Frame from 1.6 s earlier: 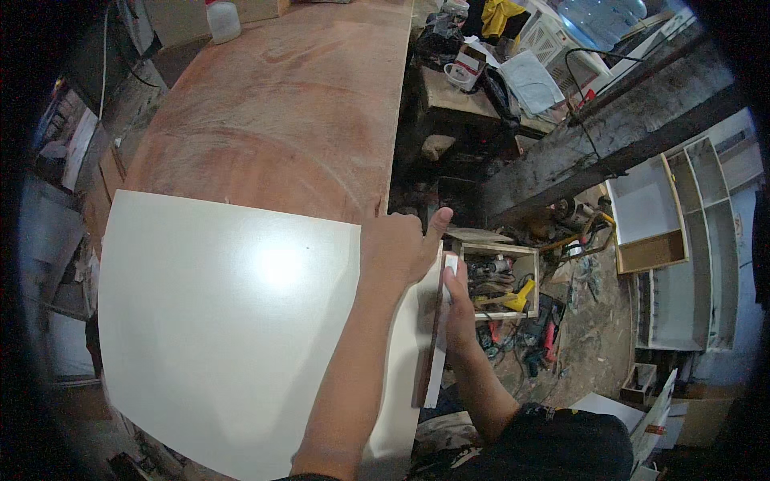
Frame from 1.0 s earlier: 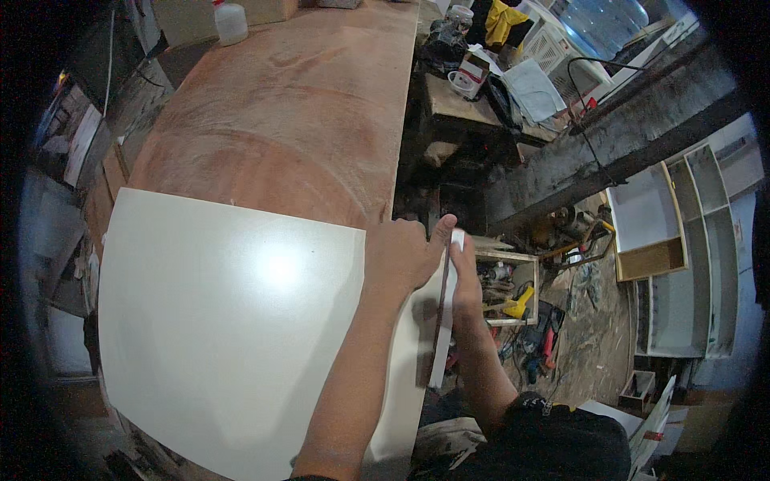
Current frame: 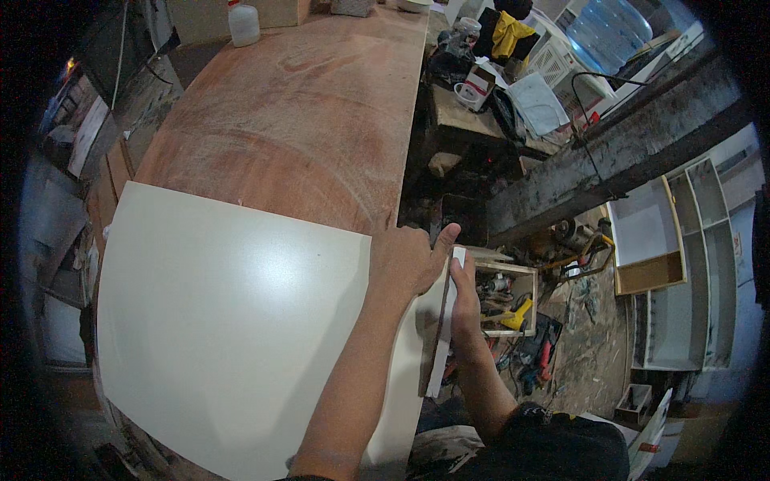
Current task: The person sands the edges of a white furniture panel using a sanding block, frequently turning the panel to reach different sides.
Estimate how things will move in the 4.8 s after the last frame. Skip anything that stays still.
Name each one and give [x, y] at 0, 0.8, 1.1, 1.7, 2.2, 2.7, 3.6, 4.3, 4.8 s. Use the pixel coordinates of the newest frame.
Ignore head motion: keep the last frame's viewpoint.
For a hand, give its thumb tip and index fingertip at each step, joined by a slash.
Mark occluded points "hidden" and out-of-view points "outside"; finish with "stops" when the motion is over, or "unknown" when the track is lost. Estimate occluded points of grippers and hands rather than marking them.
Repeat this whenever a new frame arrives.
long white sanding block: [444, 323] [442, 347] [447, 325] [443, 342] [437, 366] [436, 363] [446, 325] [443, 348] [442, 358]
right hand: [454, 263]/[448, 249] [452, 287]/[445, 269] [459, 263]/[450, 249] [455, 280]/[445, 266] [447, 309]/[439, 295] [447, 303]/[441, 286] [456, 264]/[447, 252] [450, 280]/[438, 270] [430, 320]/[435, 286]

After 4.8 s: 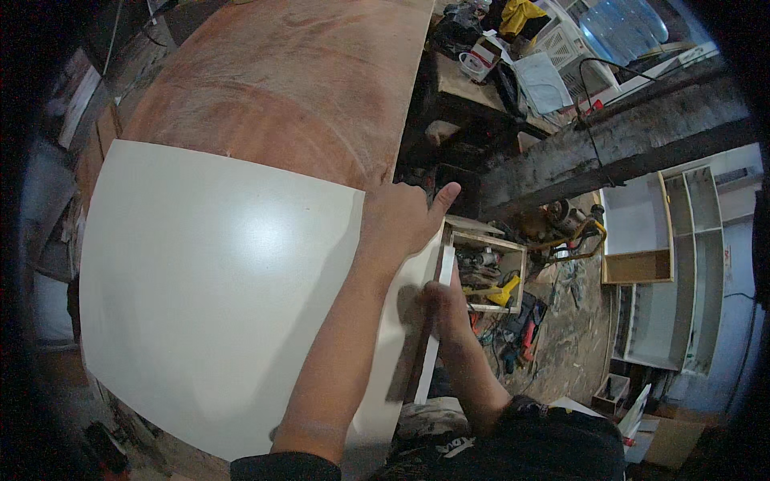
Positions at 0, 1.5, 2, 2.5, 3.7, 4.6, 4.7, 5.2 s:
long white sanding block: [433, 327] [421, 349] [427, 337] [429, 329] [491, 355] [472, 417] [476, 416] [480, 398]
left hand: [454, 183]/[411, 224] [451, 184]/[408, 221] [454, 186]/[412, 222] [451, 185]/[408, 225] [408, 222]/[397, 201] [388, 182]/[373, 179] [399, 190]/[383, 183] [409, 196]/[399, 188]
right hand: [423, 285]/[429, 251] [413, 317]/[425, 277] [417, 299]/[426, 271] [418, 291]/[426, 257] [496, 325]/[501, 316] [480, 413]/[474, 412] [483, 413]/[478, 411] [490, 387]/[486, 388]

